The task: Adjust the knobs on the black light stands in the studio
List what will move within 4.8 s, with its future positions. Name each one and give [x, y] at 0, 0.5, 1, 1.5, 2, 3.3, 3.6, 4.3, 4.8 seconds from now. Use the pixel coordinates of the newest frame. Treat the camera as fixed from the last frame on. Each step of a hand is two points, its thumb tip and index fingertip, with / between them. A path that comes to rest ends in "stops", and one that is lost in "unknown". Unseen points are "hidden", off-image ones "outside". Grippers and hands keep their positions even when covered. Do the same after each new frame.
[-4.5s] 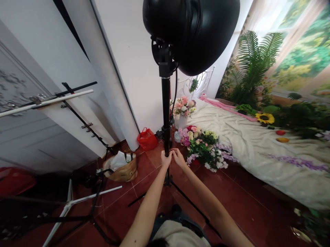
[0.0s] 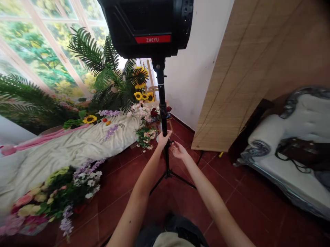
black light stand with ZHEYU studio light: [163, 107] [163, 107] [163, 106] [163, 106] [163, 106] [163, 99] [163, 112] [164, 122] [163, 121]
left hand: [171, 132]/[169, 132] [169, 131]/[168, 134] [168, 131]/[168, 133] [168, 131]/[168, 134] [168, 131]/[168, 134] [169, 137]/[167, 138] stops
right hand: [174, 142]/[173, 144] [173, 140]/[173, 142] [171, 139]/[171, 142] [177, 141]/[177, 142] [172, 141]/[171, 143] [156, 109]/[160, 99] [158, 122]/[161, 117] [161, 135]/[164, 131] [168, 142]/[169, 137]

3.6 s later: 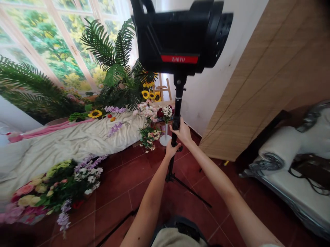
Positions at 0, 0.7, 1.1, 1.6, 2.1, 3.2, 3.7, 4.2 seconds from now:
black light stand with ZHEYU studio light: [177, 115] [175, 126] [176, 125] [175, 126] [176, 125] [175, 125] [176, 134] [176, 134]
left hand: [181, 144]/[176, 142] [180, 145]/[177, 143] [181, 144]/[178, 144] [180, 142]/[178, 143] [180, 142]/[177, 143] [181, 142]/[178, 142] [160, 221]/[158, 225] outside
right hand: [171, 127]/[175, 121] [171, 140]/[174, 136] [179, 149]/[180, 143] [183, 149]/[182, 151] unknown

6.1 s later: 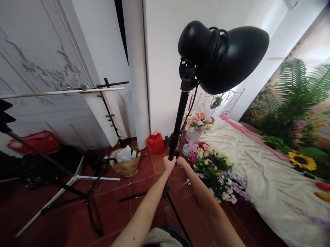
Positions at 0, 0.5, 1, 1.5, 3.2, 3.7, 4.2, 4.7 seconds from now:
black light stand with dome lamp: [181, 110] [180, 110] [180, 109] [179, 110] [176, 134] stops
left hand: [175, 156]/[174, 160] [175, 156]/[174, 160] [175, 156]/[174, 159] [175, 156]/[174, 160] [173, 168]/[171, 161] [174, 166]/[171, 161] stops
right hand: [172, 155]/[172, 157] [176, 159]/[174, 161] [171, 155]/[174, 162] [176, 162]/[177, 165] [167, 161]/[169, 156] [169, 166]/[170, 160] [177, 161]/[177, 160] [177, 161]/[176, 159]

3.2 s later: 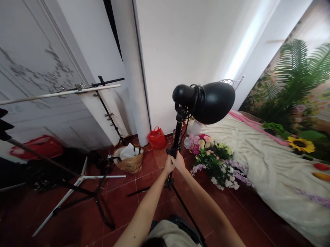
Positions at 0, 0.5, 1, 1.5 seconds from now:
right hand: [171, 155]/[172, 151] [173, 160]/[173, 154] [181, 154]/[180, 154] [181, 155]/[179, 152]

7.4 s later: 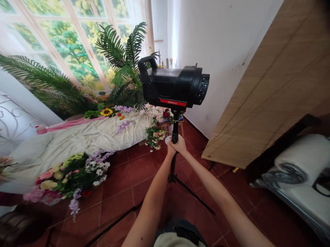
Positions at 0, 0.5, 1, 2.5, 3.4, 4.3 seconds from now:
black light stand with ZHEYU studio light: [176, 126] [177, 108] [176, 111] [175, 110] [177, 110] [182, 112]
right hand: [170, 140]/[172, 137] [170, 117]/[172, 113] [170, 122]/[175, 113] [182, 149]/[182, 148] [184, 151]/[182, 153] [182, 153]/[182, 154]

